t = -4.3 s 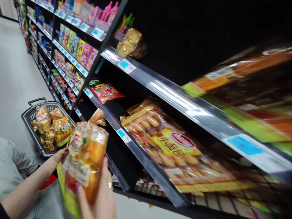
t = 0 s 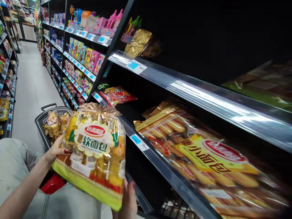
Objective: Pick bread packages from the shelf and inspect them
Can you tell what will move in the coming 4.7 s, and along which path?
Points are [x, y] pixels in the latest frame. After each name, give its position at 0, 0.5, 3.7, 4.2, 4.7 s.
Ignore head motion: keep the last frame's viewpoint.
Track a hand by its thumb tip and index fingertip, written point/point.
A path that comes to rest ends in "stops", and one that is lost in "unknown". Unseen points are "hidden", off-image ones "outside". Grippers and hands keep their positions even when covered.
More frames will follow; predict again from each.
yellow-green bag of soft bread: hidden hidden outside outside [96, 144]
left hand: [71, 150]/[76, 132] [77, 152]/[78, 133] unknown
right hand: [131, 179]/[113, 160] [111, 171]/[113, 157] outside outside [119, 169]/[130, 148]

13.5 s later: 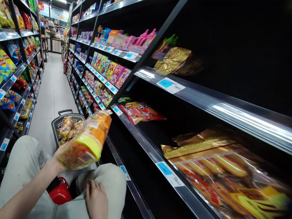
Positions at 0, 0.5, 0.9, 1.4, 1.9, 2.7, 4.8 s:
yellow-green bag of soft bread: [86, 141] [65, 137] [89, 155] [93, 154] [93, 158] [92, 165] [95, 151]
left hand: [75, 143]/[79, 143] [74, 149]/[78, 144] [69, 144]/[71, 140] [78, 153]/[78, 140] [81, 151]/[81, 141] [78, 147]/[80, 142] [77, 161]/[82, 139]

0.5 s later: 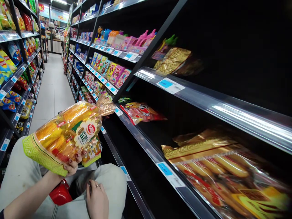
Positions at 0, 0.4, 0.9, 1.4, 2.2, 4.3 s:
yellow-green bag of soft bread: [65, 137] [89, 155] [93, 154] [94, 158] [92, 165] [95, 151]
left hand: [74, 149]/[78, 144] [69, 145]/[71, 140] [79, 153]/[78, 140] [81, 152]/[81, 141] [79, 147]/[80, 143] [77, 162]/[82, 139]

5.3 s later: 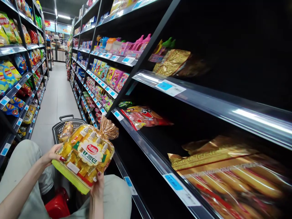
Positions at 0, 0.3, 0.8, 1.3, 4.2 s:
yellow-green bag of soft bread: [85, 158] [85, 158] [86, 158] [85, 157] [60, 144]
left hand: [63, 160]/[73, 143] [63, 160]/[73, 144] [64, 159]/[74, 144] [65, 158]/[73, 145] [46, 131]/[50, 133]

